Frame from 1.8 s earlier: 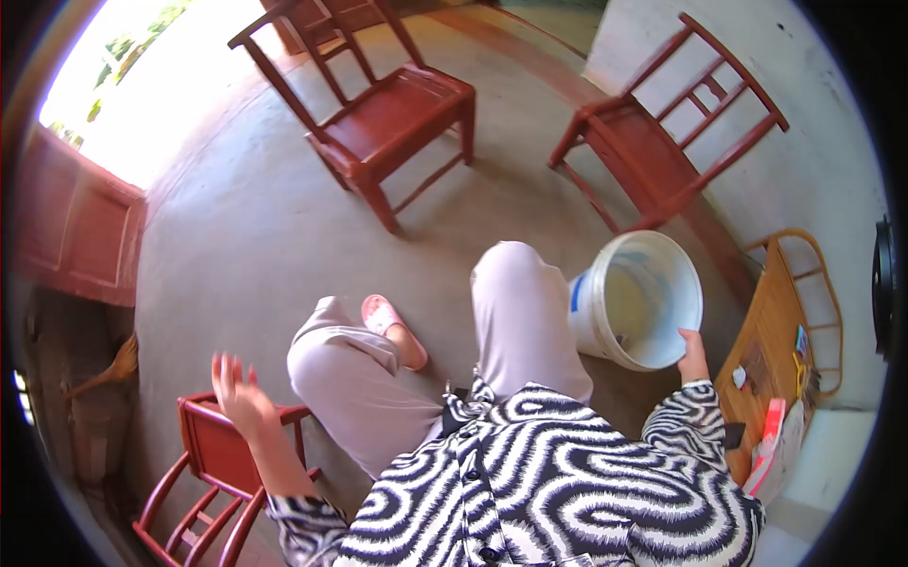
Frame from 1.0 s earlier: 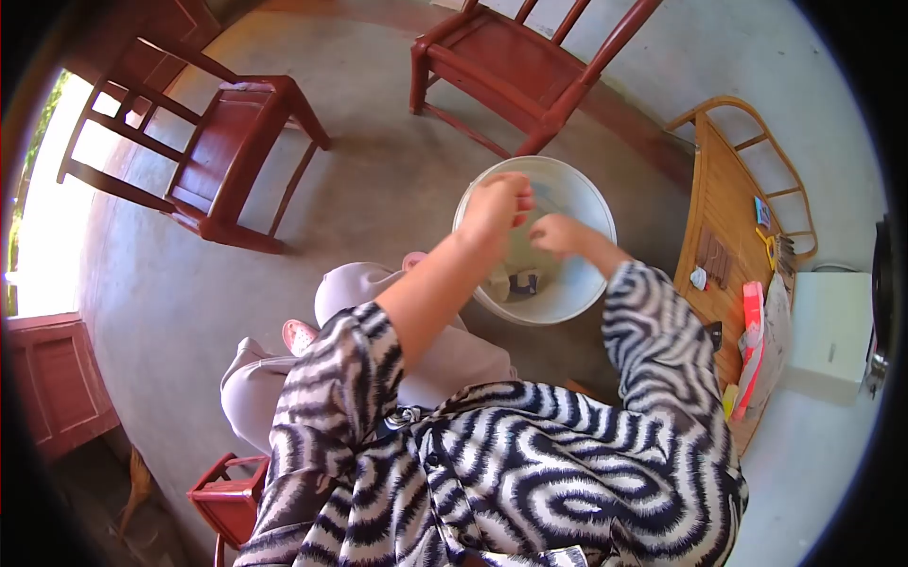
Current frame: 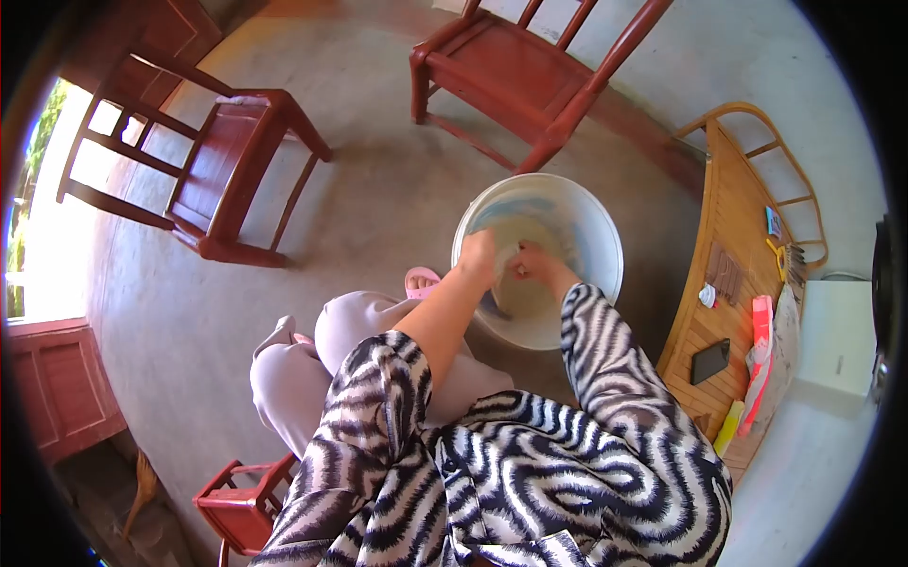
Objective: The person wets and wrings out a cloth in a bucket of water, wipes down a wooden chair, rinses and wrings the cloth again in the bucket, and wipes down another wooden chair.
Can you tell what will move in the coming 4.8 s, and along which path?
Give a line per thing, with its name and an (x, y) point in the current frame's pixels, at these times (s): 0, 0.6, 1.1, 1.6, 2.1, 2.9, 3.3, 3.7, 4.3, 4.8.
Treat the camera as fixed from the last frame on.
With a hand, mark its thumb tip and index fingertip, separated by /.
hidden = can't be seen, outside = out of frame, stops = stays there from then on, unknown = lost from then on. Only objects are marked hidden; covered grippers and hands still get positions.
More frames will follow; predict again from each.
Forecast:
white cloth with blue trim: (508, 272) (542, 226) (531, 250) (519, 253) (532, 247) (503, 258) (509, 261) (510, 250) (521, 232) (518, 213)
left hand: (498, 228)/(497, 231) (508, 217)/(518, 225) (524, 240)/(534, 240) (512, 231)/(525, 236) (518, 213)/(528, 230) (509, 232)/(521, 238) (513, 228)/(525, 235) (504, 240)/(505, 233) (509, 242)/(514, 232) (515, 212)/(522, 221)
right hand: (508, 267)/(508, 266) (556, 215)/(553, 209) (523, 203)/(533, 221) (519, 214)/(528, 231) (545, 210)/(536, 218) (516, 222)/(524, 243) (516, 228)/(521, 244) (520, 240)/(527, 245) (548, 225)/(543, 231) (552, 211)/(545, 212)

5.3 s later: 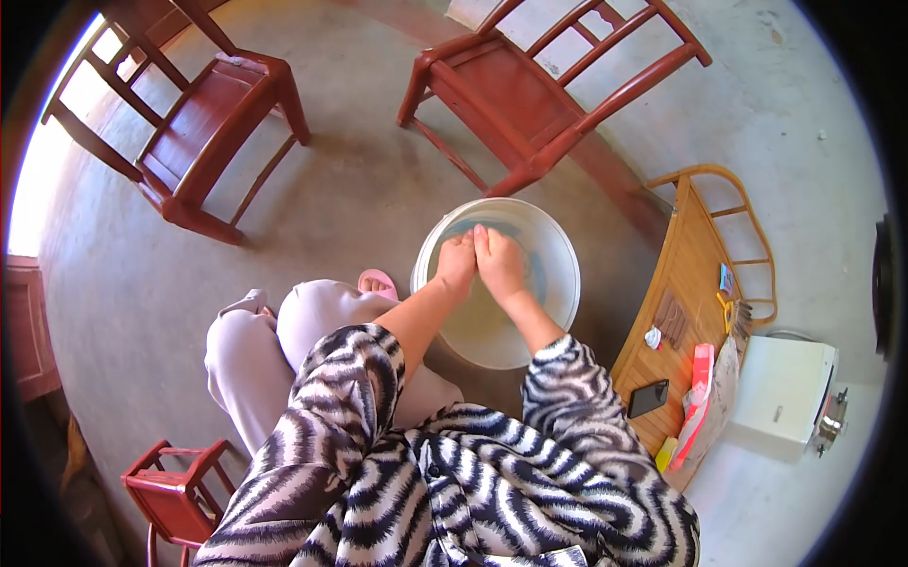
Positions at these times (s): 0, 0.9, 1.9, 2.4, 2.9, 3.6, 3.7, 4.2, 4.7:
white cloth with blue trim: (474, 252) (481, 263) (509, 269) (498, 259) (502, 257) (508, 263) (507, 264) (480, 258) (481, 269)
left hand: (475, 234)/(486, 244) (476, 237)/(485, 248) (498, 258)/(496, 266) (487, 250)/(494, 245) (489, 266)/(502, 238) (484, 242)/(478, 237) (484, 242)/(479, 239) (479, 237)/(489, 245) (468, 231)/(475, 241)
right hand: (478, 229)/(481, 246) (486, 246)/(484, 266) (528, 257)/(517, 249) (497, 271)/(505, 260) (505, 270)/(502, 268) (531, 251)/(528, 252) (531, 249)/(531, 250) (522, 266)/(511, 254) (509, 240)/(500, 247)

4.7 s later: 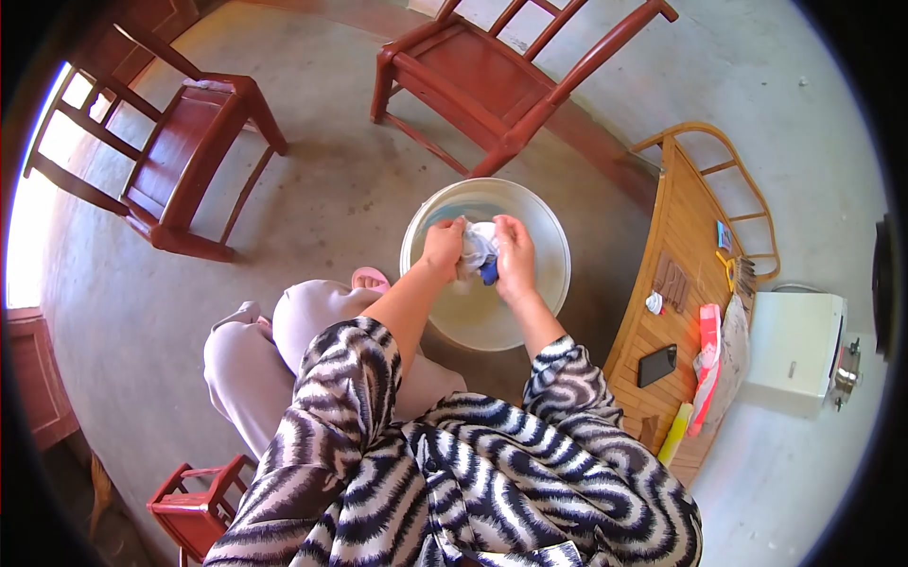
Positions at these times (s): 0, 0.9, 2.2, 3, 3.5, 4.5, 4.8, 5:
white cloth with blue trim: (480, 251) (453, 256) (457, 241) (460, 250) (459, 289) (447, 238) (488, 259) (477, 257)
left hand: (462, 216)/(470, 225) (463, 233)/(467, 238) (460, 216)/(470, 238) (421, 216)/(430, 232) (434, 221)/(433, 232) (451, 237)/(460, 230) (473, 257)/(479, 248) (455, 241)/(444, 233)
right hand: (503, 219)/(495, 227) (459, 229)/(463, 245) (456, 228)/(467, 241) (468, 250)/(476, 242) (460, 276)/(468, 271) (452, 237)/(456, 253) (494, 244)/(496, 255) (493, 246)/(498, 246)

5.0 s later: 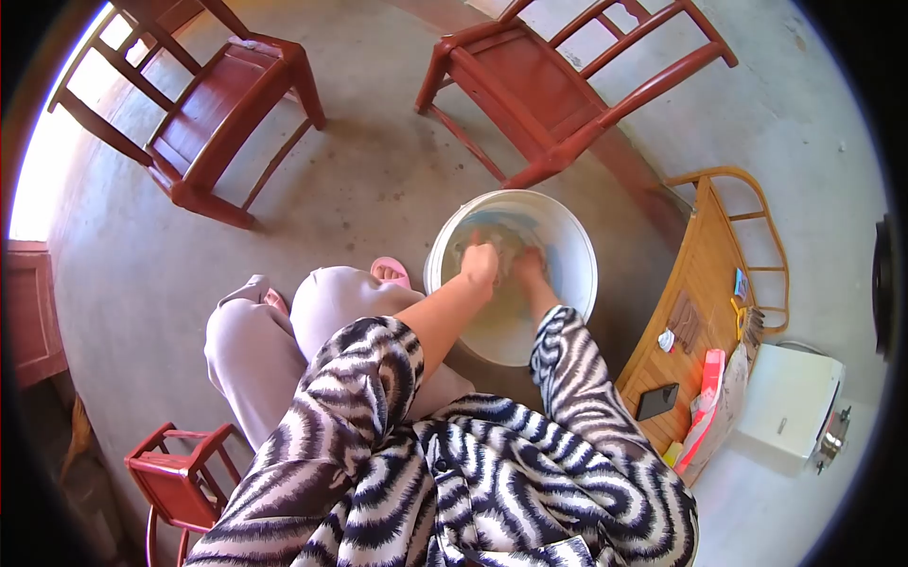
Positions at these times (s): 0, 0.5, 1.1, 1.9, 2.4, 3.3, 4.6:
left hand: (495, 247)/(484, 237) (480, 237)/(467, 225) (480, 229)/(484, 237) (498, 233)/(511, 237) (506, 240)/(518, 249) (481, 248)/(481, 244) (497, 251)/(509, 241)

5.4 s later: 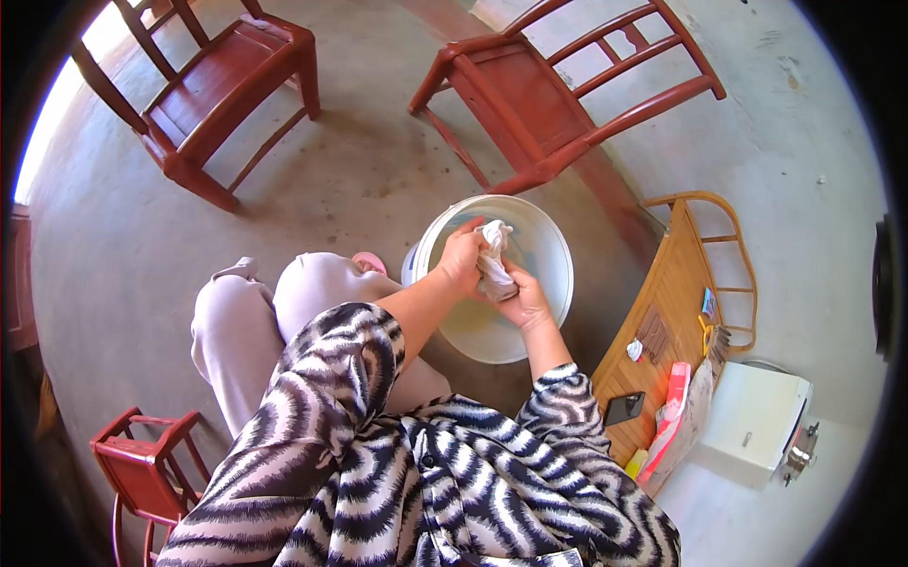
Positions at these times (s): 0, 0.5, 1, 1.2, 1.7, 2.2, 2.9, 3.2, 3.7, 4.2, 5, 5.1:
white cloth with blue trim: (494, 259) (485, 262) (486, 253) (500, 265) (481, 263) (475, 284) (483, 256) (477, 250) (490, 249) (480, 267) (485, 260) (488, 269)
left hand: (487, 243)/(487, 219) (486, 241)/(488, 231) (486, 252)/(498, 244) (490, 263)/(504, 251) (464, 242)/(457, 228) (462, 241)/(464, 235) (482, 253)/(493, 249) (480, 254)/(487, 240) (482, 259)/(487, 234) (465, 256)/(454, 235) (471, 234)/(481, 251) (479, 232)/(491, 251)
right hand: (506, 272)/(490, 250) (487, 256)/(490, 254) (483, 249)/(483, 260) (509, 238)/(507, 251) (479, 264)/(479, 263) (474, 276)/(473, 276) (495, 237)/(494, 253) (487, 243)/(486, 263) (503, 246)/(491, 246) (485, 258)/(484, 237) (495, 271)/(489, 257) (499, 272)/(494, 261)

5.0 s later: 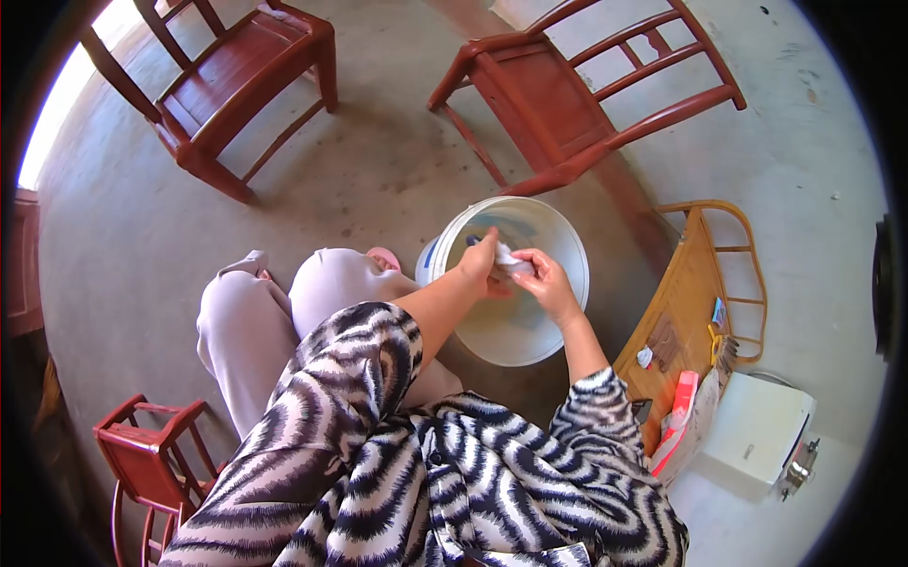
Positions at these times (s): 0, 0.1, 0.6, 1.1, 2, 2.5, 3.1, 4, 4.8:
white cloth with blue trim: (506, 261) (510, 270) (513, 265) (514, 256) (527, 263) (424, 136) (192, 190) (172, 188) (207, 195)
left hand: (493, 233)/(502, 251) (502, 232)/(512, 252) (507, 232)/(503, 250) (513, 229)/(509, 226) (518, 237)/(520, 254) (413, 146)/(425, 118) (183, 201)/(184, 199) (136, 194)/(151, 196) (188, 198)/(211, 202)
right hand: (517, 274)/(511, 259) (521, 274)/(517, 264) (523, 240)/(505, 233) (517, 244)/(511, 233) (541, 239)/(529, 251) (459, 94)/(429, 84) (188, 169)/(188, 160) (209, 147)/(212, 143) (177, 170)/(194, 173)

